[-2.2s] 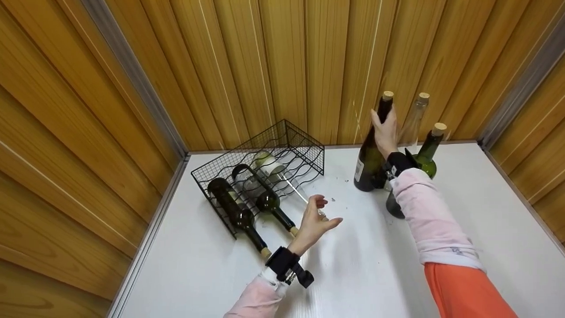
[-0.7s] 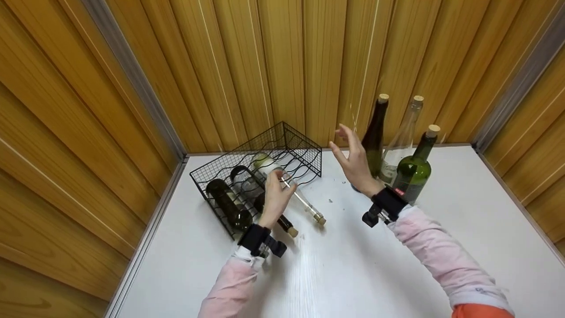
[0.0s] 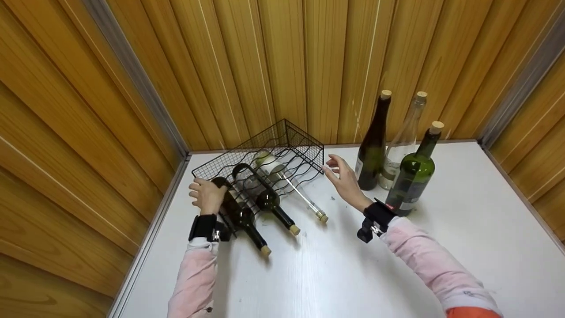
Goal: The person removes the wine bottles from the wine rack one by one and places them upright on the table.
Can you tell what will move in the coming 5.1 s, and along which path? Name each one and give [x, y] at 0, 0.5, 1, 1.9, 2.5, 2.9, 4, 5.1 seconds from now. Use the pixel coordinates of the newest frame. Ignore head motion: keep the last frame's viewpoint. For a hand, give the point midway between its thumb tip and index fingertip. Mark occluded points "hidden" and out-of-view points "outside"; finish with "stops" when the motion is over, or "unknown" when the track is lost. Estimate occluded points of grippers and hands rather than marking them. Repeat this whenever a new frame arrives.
clear glass wine bottle with green and white label: [283, 179] [283, 179] [283, 179] [282, 178] [283, 179] [285, 181] [321, 194] [339, 200]
right hand: [331, 164] [323, 178] [310, 196] [307, 208] [309, 208] [315, 212] [356, 220] [388, 203]

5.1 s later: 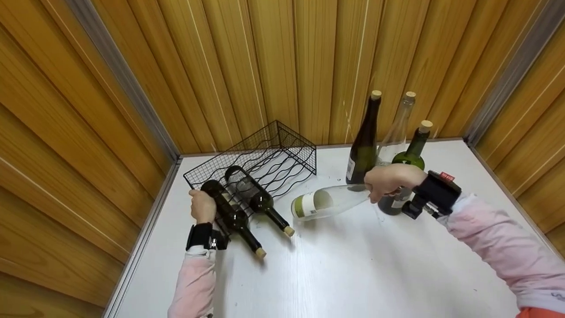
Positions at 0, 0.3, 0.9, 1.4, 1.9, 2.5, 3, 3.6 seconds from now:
clear glass wine bottle with green and white label: [333, 200] [333, 199] [337, 199] [339, 197] [338, 198] [339, 200] [337, 199] [335, 182]
left hand: [205, 199] [206, 200] [236, 173] [315, 202] [332, 207] [333, 210] [332, 208] [328, 200]
right hand: [381, 201] [382, 200] [388, 199] [386, 197] [385, 198] [382, 203] [367, 197] [366, 111]

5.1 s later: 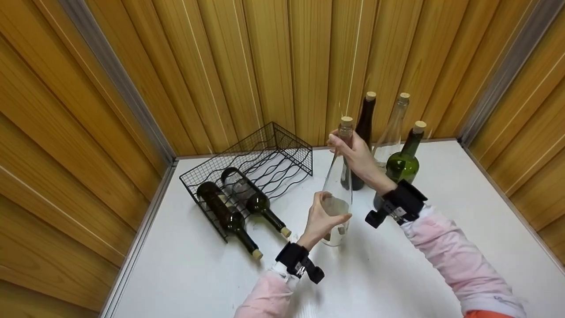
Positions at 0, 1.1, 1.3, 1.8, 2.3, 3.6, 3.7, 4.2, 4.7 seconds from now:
clear glass wine bottle with green and white label: [338, 187] [341, 191] [341, 189] [350, 183] [366, 175] stops
left hand: [346, 207] [351, 211] [350, 210] [347, 203] [336, 203] stops
right hand: [337, 138] [336, 148] [337, 149] [351, 141] [372, 135] stops

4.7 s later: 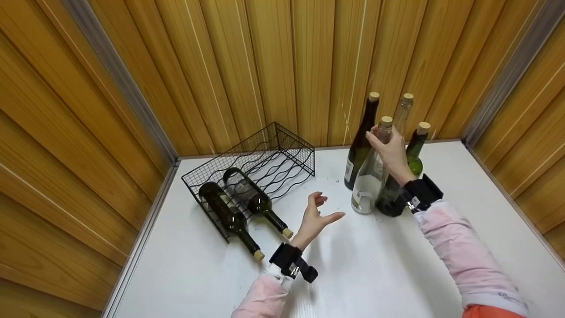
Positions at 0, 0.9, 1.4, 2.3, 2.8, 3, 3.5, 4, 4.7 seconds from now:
dark green wine bottle with grey label: [252, 197] [252, 197] [252, 197] [252, 197] [253, 196] [253, 196] [252, 196] [256, 200] [277, 209]
left hand: [336, 205] [323, 198] [267, 181] [201, 202] stops
right hand: [376, 134] [336, 156] [310, 207] [284, 215] [275, 226] [272, 227] [275, 229] [281, 231] [309, 237]

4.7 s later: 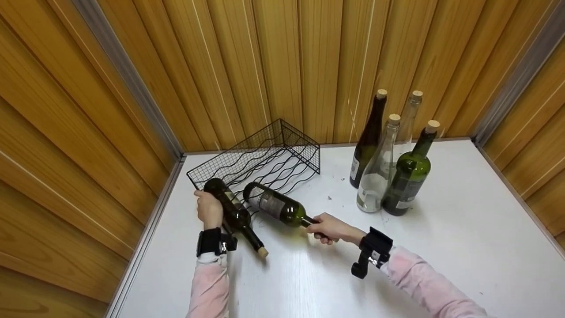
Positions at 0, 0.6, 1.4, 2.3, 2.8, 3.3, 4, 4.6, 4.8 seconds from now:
dark green wine bottle with grey label: [281, 208] [311, 215] [330, 201] [338, 203] [339, 205] [338, 203] [334, 206] stops
left hand: [208, 199] [208, 199] [210, 200] [209, 194] [284, 181] [323, 202] [333, 214] stops
right hand: [313, 235] [353, 236] [382, 217] [385, 202] [384, 203] [385, 201] [378, 205] [375, 209] [364, 201]

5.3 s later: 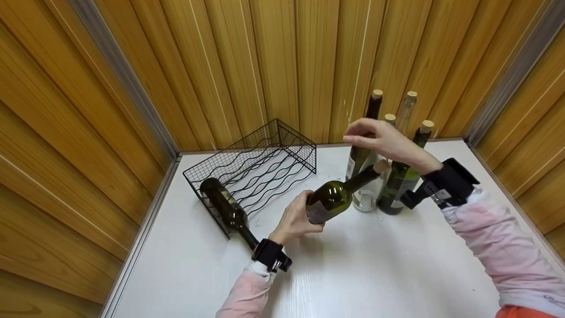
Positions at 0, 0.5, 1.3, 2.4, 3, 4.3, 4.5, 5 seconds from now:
dark green wine bottle with grey label: [328, 201] [324, 195] [330, 194] [338, 196] [356, 198] [411, 200] stops
left hand: [324, 213] [324, 209] [335, 210] [343, 212] [339, 207] [332, 214] stops
right hand: [351, 141] [367, 124] [349, 146] [342, 159] [362, 165] [424, 166] [427, 165] [429, 166]

